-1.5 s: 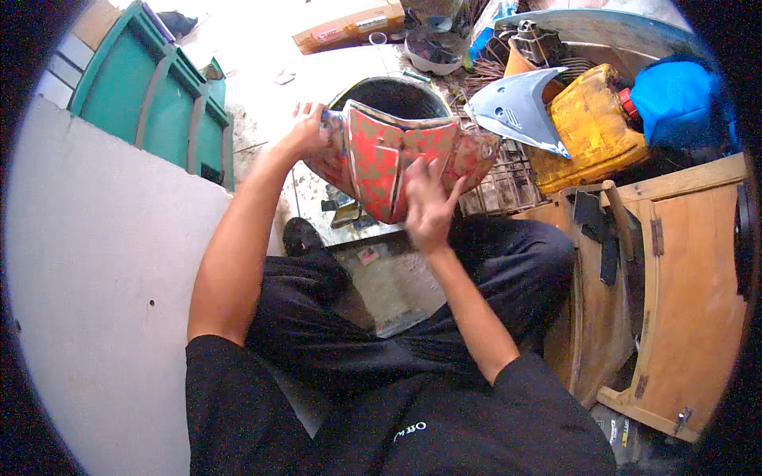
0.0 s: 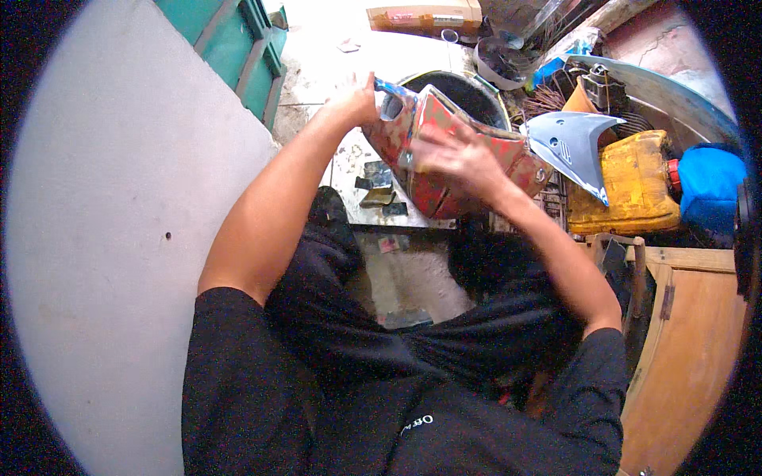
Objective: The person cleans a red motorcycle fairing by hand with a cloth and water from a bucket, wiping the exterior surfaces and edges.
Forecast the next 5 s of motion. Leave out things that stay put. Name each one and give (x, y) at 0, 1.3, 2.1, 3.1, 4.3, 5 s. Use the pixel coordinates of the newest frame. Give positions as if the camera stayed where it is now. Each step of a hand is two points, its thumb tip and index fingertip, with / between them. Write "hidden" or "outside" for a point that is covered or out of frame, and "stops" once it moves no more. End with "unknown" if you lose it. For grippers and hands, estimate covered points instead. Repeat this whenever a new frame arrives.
dark folded sandpaper piece: (407, 157) (418, 180) (416, 198) (456, 144) (436, 163) (435, 153)
left hand: (375, 107)/(368, 75) (376, 119)/(373, 121) stops
right hand: (443, 168)/(421, 159) (440, 195)/(421, 185) (440, 207)/(422, 205) (469, 153)/(453, 140) (453, 175)/(440, 160) (449, 170)/(439, 159)

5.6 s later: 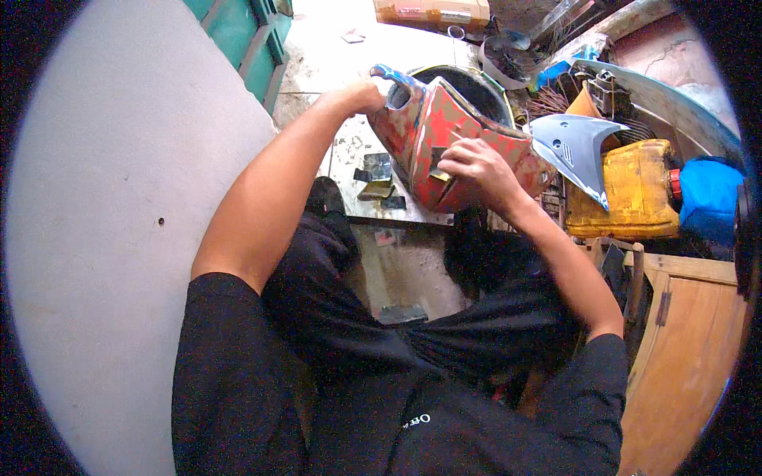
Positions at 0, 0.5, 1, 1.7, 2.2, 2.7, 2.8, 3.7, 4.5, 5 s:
dark folded sandpaper piece: (439, 164) (436, 174) (432, 192) (453, 186) (428, 205) (431, 204) (427, 211) (430, 204) (428, 205) (417, 216)
right hand: (456, 162)/(447, 156) (453, 172)/(442, 166) (444, 201)/(437, 193) (467, 202)/(457, 187) (441, 219)/(431, 201) (444, 218)/(435, 203) (441, 221)/(431, 206) (442, 220)/(432, 203) (440, 220)/(432, 202) (435, 223)/(424, 208)

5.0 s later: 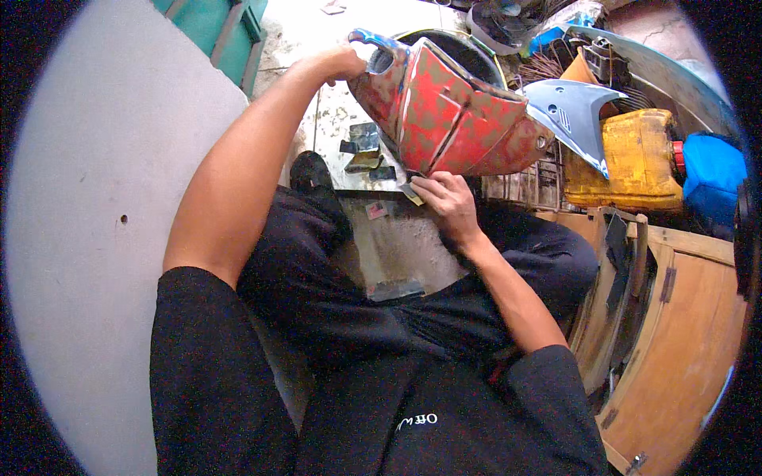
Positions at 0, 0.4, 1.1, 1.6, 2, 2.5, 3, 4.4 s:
dark folded sandpaper piece: (411, 188) (421, 169) (413, 190) (422, 176) (420, 179) (424, 178) (465, 152) (445, 190)
right hand: (430, 195)/(418, 180) (437, 188)/(427, 170) (432, 196)/(418, 181) (436, 189)/(424, 171) (433, 191)/(423, 174) (440, 187)/(428, 172) (467, 173)/(466, 150) (455, 190)/(446, 182)

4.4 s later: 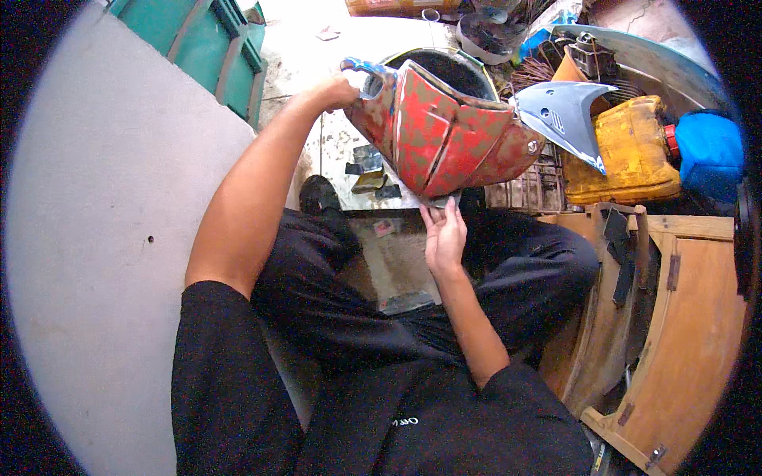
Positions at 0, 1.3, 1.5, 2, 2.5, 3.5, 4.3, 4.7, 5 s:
red motorcycle fairing: (438, 131) (431, 133) (434, 134) (436, 134) (417, 130) (434, 136) (432, 134) (441, 126) (437, 133)
dark folded sandpaper piece: (442, 201) (432, 199) (470, 197) (457, 180) (441, 161) (479, 118) (448, 123) (446, 123) (490, 101)
left hand: (343, 97)/(343, 97) (328, 122)/(332, 107) (335, 124)/(336, 108) (345, 129)/(357, 95) (315, 128)/(327, 102) (341, 103)/(342, 97) (340, 103)/(344, 96) (369, 67)/(359, 38) (415, 95)/(407, 65)
right hand: (452, 200)/(442, 193) (448, 190)/(429, 178) (472, 199)/(463, 189) (420, 196)/(458, 179) (412, 190)/(450, 167) (436, 142)/(468, 114) (421, 159)/(455, 118) (419, 155)/(449, 120) (465, 118)/(494, 97)

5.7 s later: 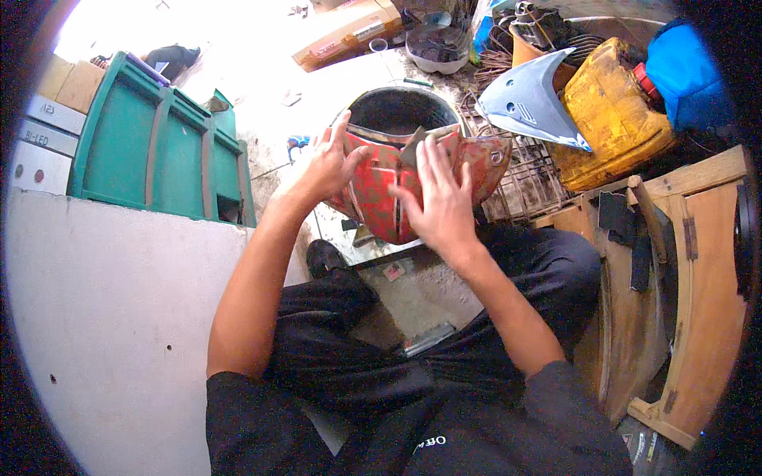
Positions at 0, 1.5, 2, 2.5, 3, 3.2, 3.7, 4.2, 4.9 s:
dark folded sandpaper piece: (417, 150) hidden (437, 146) (420, 160) (442, 146) (444, 150) (441, 139) (409, 154) (411, 164)
left hand: (363, 149)/(345, 111) (313, 157)/(319, 151) (321, 169)/(327, 161) (322, 172)/(326, 162) (324, 163)/(320, 156) (320, 151)/(315, 148) (321, 149)/(314, 150) (308, 150)/(309, 147) (349, 186)/(341, 164)

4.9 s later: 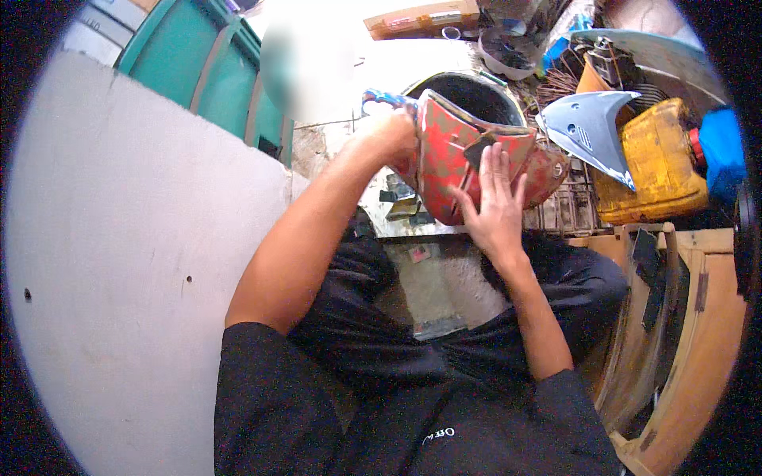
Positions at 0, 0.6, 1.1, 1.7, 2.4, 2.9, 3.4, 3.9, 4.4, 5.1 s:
dark folded sandpaper piece: (481, 151) (474, 156) (502, 143) (476, 150) (463, 150) (483, 128) (448, 146) (448, 137) (451, 139) (448, 133)
left hand: (408, 156)/(403, 132) (408, 160)/(410, 144) (394, 127)/(387, 115) (386, 127)/(378, 112) (375, 127)/(377, 113) (382, 129)/(380, 124) stops
right hand: (465, 182)/(500, 144) (458, 193)/(486, 151) (474, 176)/(504, 142) (460, 186)/(490, 147) (450, 190)/(476, 148) (456, 173)/(479, 130) (455, 188)/(448, 141) (449, 184)/(448, 136) (451, 185)/(446, 136) (449, 185)/(443, 141)

